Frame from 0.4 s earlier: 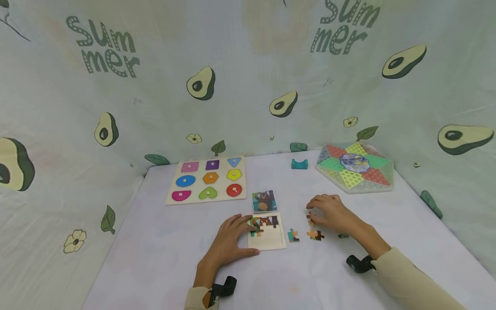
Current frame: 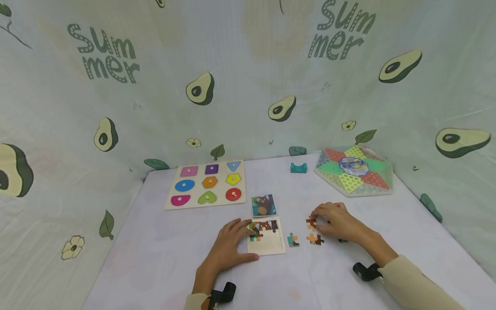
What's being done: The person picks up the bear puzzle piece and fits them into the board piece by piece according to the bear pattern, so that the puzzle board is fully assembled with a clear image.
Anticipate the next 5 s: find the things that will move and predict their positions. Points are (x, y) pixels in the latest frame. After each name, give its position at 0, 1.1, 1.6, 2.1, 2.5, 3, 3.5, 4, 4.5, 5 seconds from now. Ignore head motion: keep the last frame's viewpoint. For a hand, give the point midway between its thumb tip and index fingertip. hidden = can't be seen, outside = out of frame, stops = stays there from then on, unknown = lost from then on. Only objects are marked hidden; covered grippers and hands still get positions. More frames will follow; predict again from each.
red-brown and peach bear torso puzzle piece: (312, 222) (312, 220) (308, 220) (300, 220) (295, 221) (288, 223) (283, 225) (279, 226) (274, 228) (270, 229)
right hand: (318, 226) (318, 223) (312, 223) (304, 223) (299, 224) (292, 227) (287, 228) (282, 230) (278, 231) (273, 232)

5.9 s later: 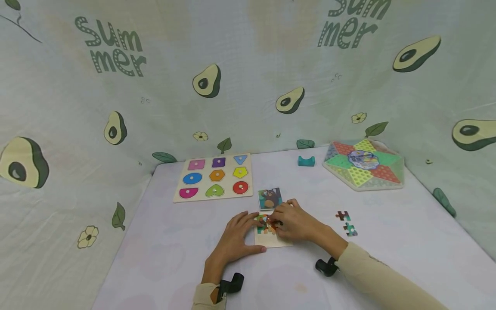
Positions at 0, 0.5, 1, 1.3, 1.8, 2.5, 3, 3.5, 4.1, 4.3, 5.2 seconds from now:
dark brown edge puzzle piece: (343, 215) (343, 215) (343, 215) (343, 215) (343, 215) (343, 215) (344, 214) (343, 211) (331, 209) (327, 210) (310, 213)
right hand: (275, 228) (275, 231) (276, 232) (276, 232) (296, 216) (341, 213) (350, 216) (349, 215) (337, 212) (333, 214) (315, 217)

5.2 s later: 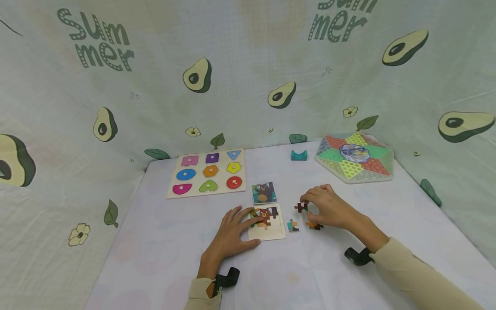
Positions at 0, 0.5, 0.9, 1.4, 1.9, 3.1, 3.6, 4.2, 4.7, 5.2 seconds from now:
dark brown edge puzzle piece: (301, 207) (295, 209) (291, 210) (285, 213) (278, 215) (274, 218) stops
teal and peach corner puzzle piece: (293, 226) (293, 226) (293, 226) (293, 226) (293, 226) (293, 226) (293, 226) (292, 224) (292, 221) (281, 220)
right hand: (307, 210) (300, 213) (295, 215) (289, 216) (282, 219) (278, 225) (295, 221) (295, 228) (296, 225) (284, 224)

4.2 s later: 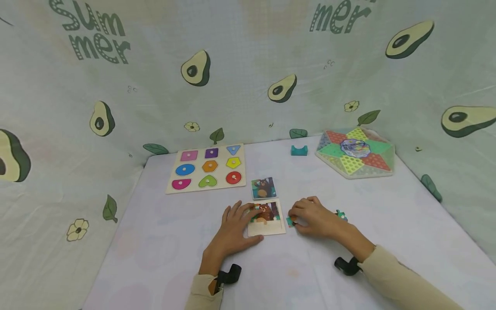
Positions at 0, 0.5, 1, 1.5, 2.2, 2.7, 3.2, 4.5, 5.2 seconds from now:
teal and peach corner puzzle piece: (292, 220) (292, 218) (281, 217) (272, 218) (263, 221) (259, 223) (255, 225) stops
right hand: (295, 224) (296, 222) (284, 221) (274, 222) (265, 225) (262, 227) (259, 229) (281, 219) (315, 224)

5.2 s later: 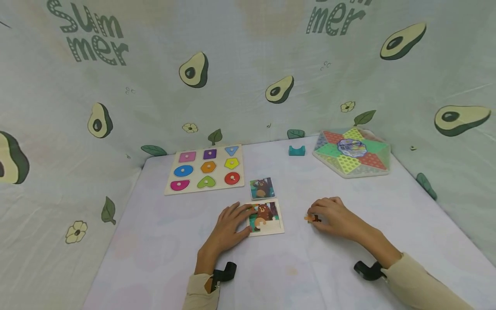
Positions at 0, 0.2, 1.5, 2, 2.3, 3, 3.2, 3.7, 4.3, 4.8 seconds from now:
peach and brown bear belly puzzle piece: (313, 218) (313, 218) (302, 217) (299, 217) (296, 217) (290, 217) (288, 218) (283, 219) (275, 221) (271, 222)
right hand: (314, 222) (316, 222) (307, 222) (304, 221) (301, 221) (294, 221) (291, 222) (286, 223) (279, 225) (274, 227)

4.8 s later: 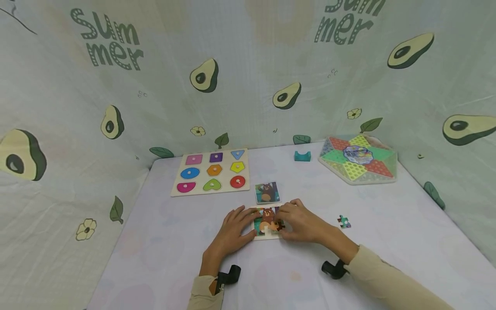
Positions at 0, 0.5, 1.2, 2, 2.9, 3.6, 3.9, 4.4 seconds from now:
right hand: (279, 230) (275, 232) (273, 234) (275, 234) (327, 221) (346, 224) stops

